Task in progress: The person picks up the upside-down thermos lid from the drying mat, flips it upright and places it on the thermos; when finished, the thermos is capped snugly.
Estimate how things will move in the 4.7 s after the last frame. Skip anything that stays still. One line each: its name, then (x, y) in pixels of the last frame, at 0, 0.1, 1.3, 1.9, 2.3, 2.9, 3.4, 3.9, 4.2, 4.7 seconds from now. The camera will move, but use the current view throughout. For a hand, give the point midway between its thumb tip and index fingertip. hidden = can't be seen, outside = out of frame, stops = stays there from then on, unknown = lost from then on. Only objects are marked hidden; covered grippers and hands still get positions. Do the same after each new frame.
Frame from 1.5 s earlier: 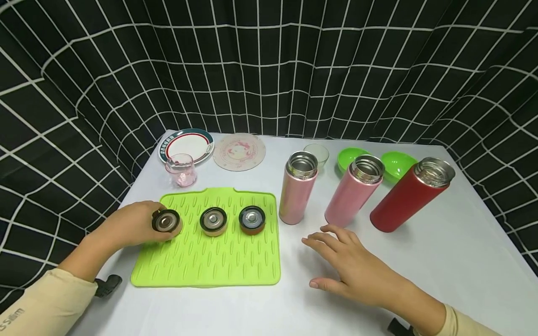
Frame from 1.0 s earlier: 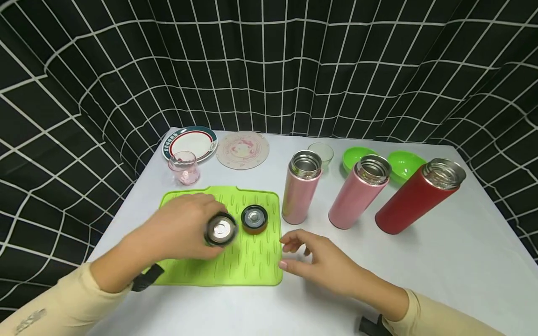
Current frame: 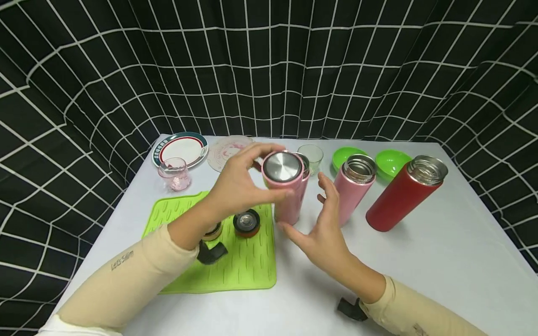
pink thermos lid with steel top: (283, 171) (288, 158) (293, 161) stops
left hand: (294, 176) (298, 162) (298, 160) (296, 158) (297, 160) (301, 160) (306, 164) stops
right hand: (303, 199) (301, 193) (289, 191) (288, 190) (286, 190) (289, 190) stops

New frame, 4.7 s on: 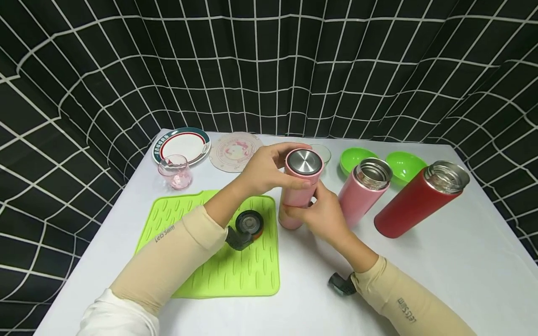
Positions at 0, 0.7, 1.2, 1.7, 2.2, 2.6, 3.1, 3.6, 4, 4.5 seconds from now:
pink thermos lid with steel top: hidden hidden (207, 225) (207, 224) (244, 238) (276, 244) (291, 239) (285, 224) (298, 212) (339, 228)
pink thermos bottle: (362, 192) (362, 192) (362, 192) (362, 192) (362, 192) (362, 192) (362, 192) (356, 194) (338, 227) (319, 257)
left hand: (315, 166) (316, 166) (263, 177) (213, 227) (247, 237) (282, 245) (300, 241) (293, 228) (307, 217) (344, 231)
right hand: (296, 195) (296, 194) (304, 215) (302, 249) (280, 239) (283, 241) (306, 241) (356, 197) (329, 236) (311, 262)

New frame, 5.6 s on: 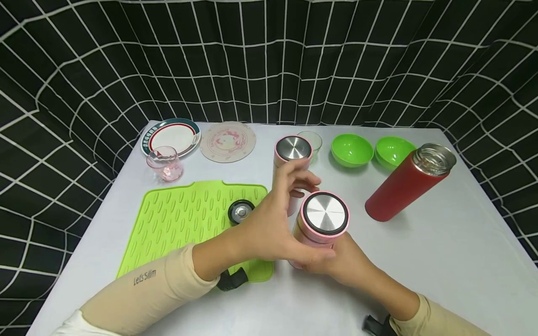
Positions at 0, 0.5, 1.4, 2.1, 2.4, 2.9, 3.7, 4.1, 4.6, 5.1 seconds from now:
left hand: (332, 211) (334, 216) (330, 220) (334, 222) (336, 221) (335, 219) stops

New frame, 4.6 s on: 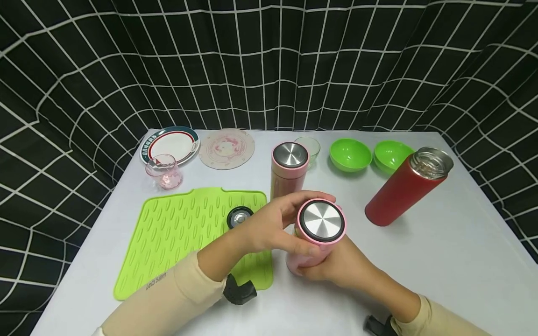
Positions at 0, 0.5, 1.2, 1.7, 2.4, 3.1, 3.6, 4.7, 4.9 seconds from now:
pink thermos lid with steel top: (321, 223) (321, 222) (336, 219) (356, 164) (356, 156) stops
red thermos lid with steel top: (240, 217) (240, 217) (240, 217) (240, 217) (235, 223) (283, 263) (279, 249) (332, 221) (333, 225)
pink thermos bottle: (307, 251) (305, 249) (306, 257) (331, 204) (334, 198) stops
red thermos bottle: (407, 187) (407, 187) (407, 187) (407, 187) (407, 187) (407, 187) (407, 187) (316, 252) (313, 252)
left hand: (328, 223) (328, 223) (323, 221) (240, 204) (246, 226) (295, 252) (290, 253) (338, 226) (342, 228)
right hand: (303, 256) (304, 258) (312, 255) (335, 203) (338, 217) (291, 258) (396, 221) (315, 257) (311, 259)

